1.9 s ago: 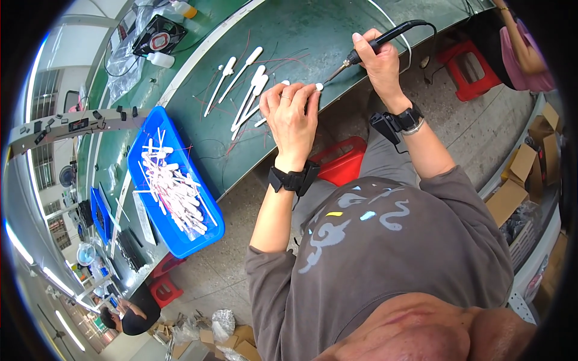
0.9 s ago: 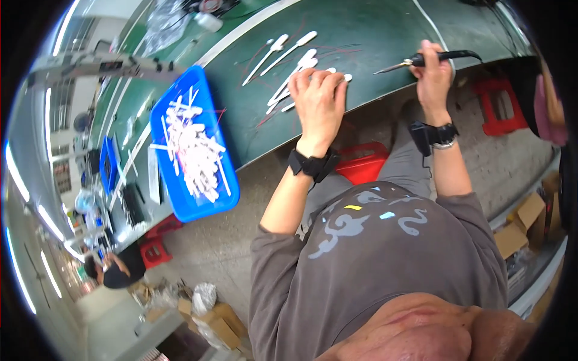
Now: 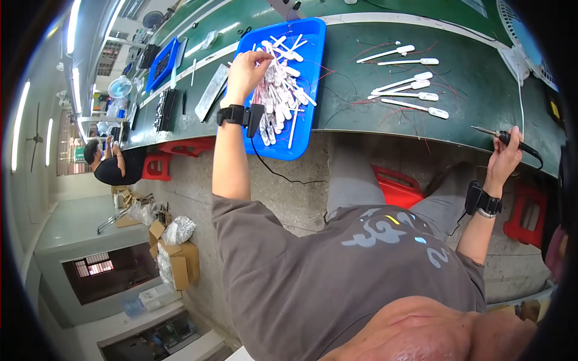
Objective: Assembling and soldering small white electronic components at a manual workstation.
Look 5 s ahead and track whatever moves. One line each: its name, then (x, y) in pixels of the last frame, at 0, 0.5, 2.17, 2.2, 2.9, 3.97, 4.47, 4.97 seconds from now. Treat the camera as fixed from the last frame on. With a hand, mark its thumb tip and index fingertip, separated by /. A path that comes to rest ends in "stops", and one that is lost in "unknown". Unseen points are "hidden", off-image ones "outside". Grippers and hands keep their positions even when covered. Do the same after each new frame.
white wired stick component: hidden hidden (362, 91) (374, 100) (424, 125) stops
left hand: (268, 62)/(269, 60) (259, 104)/(259, 100) (380, 87)/(385, 70) (398, 99)/(403, 83) (447, 132)/(449, 123) stops
right hand: (516, 130)/(510, 132) (517, 129)/(510, 132) (524, 137)/(518, 138) (522, 136)/(517, 137) (504, 122)/(499, 132) stops

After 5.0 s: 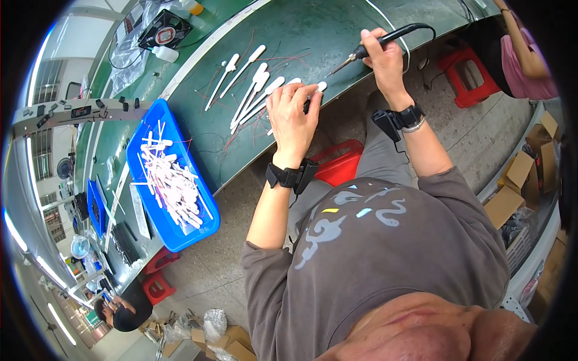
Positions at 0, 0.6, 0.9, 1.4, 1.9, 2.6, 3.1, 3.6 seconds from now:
black soldering iron: (371, 46) (382, 42) (385, 37) (386, 37) (385, 39) (389, 39) (383, 36) (371, 45)
white wired stick component: (297, 108) (277, 107) stops
white wired stick component: hidden hidden hidden hidden (151, 176) (122, 171) (284, 109) (293, 109)
left hand: (318, 96)/(314, 90) (278, 117)/(271, 112) (145, 194)/(146, 192) (159, 184)/(157, 177) (156, 189)/(153, 181) (128, 178)/(120, 173) (299, 103)/(299, 91) (315, 97)/(312, 87)
right hand: (358, 35)/(363, 48) (383, 27)/(376, 36) (386, 24)/(381, 33) (385, 26)/(381, 33) (384, 25)/(380, 32) (387, 26)/(381, 31) (379, 23)/(379, 33) (362, 32)/(365, 46)

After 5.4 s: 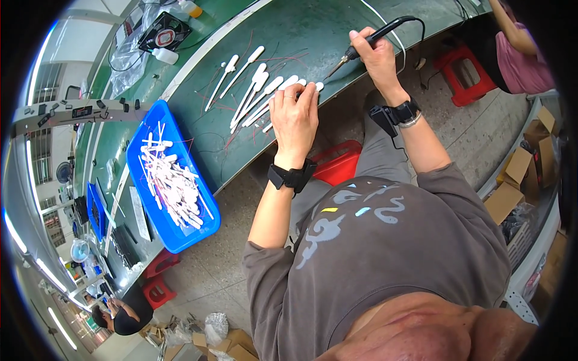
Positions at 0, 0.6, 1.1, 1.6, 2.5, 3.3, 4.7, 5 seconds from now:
black soldering iron: (362, 47) (362, 48) (360, 49) (376, 41) (380, 40) (378, 41) (372, 44) (360, 51)
white wired stick component: (294, 107) (294, 108) (294, 109) (287, 101) (280, 98) (280, 98) hidden hidden
white wired stick component: hidden hidden hidden hidden (155, 156) (117, 174) (287, 112) (289, 109)
right hand: (352, 34)/(356, 47) (351, 36)/(356, 49) (348, 39)/(354, 50) (372, 26)/(368, 30) (379, 26)/(375, 31) (379, 26)/(374, 32) (367, 32)/(369, 43) (349, 37)/(353, 51)

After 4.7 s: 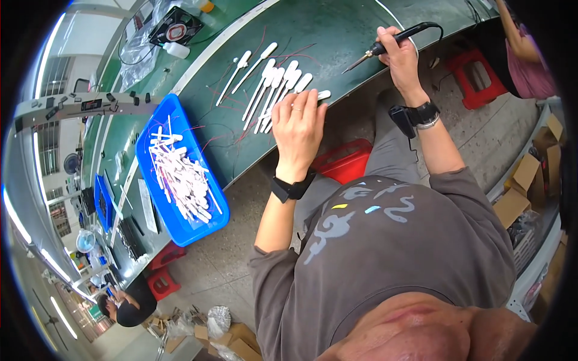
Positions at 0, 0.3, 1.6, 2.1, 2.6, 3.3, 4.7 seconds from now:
black soldering iron: (386, 44) (373, 50) hidden (377, 49) (371, 52) (380, 49) (381, 47)
white wired stick component: (299, 109) (301, 106) hidden (301, 105) (302, 105) (277, 102) (240, 75)
right hand: (380, 32)/(382, 43) (363, 36)/(366, 50) unknown

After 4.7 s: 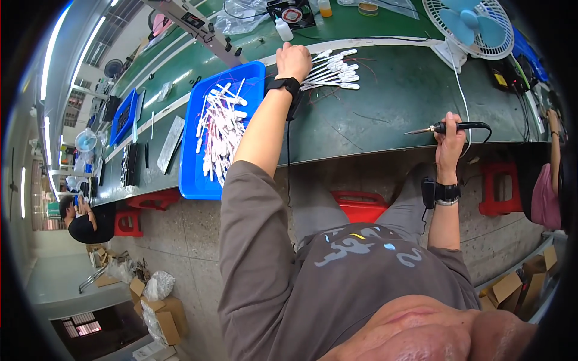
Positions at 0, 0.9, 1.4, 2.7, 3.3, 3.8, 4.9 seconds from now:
white wired stick component: hidden (306, 32) (305, 35) (315, 53) (282, 39) (145, 127) hidden
left hand: (306, 56)/(303, 58) (303, 34)/(307, 35) (302, 36)/(307, 35) (308, 51)/(313, 49) (279, 45)/(283, 40) (145, 133)/(148, 128) (197, 124)/(195, 126)

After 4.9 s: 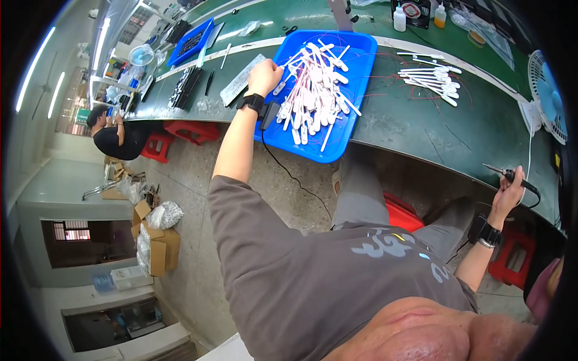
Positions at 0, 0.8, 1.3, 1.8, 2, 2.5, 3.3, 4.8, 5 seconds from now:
white wired stick component: (287, 63) (274, 57) (279, 56) (263, 51) (251, 46) (272, 62) (280, 89) (268, 44) (389, 67)
left hand: (279, 70)/(275, 72) (258, 52)/(258, 49) (267, 54)/(263, 49) (250, 47)/(248, 45) (246, 46)/(244, 43) (256, 51)/(257, 49) (270, 95)/(265, 99) (254, 13)/(261, 8) (407, 58)/(406, 57)

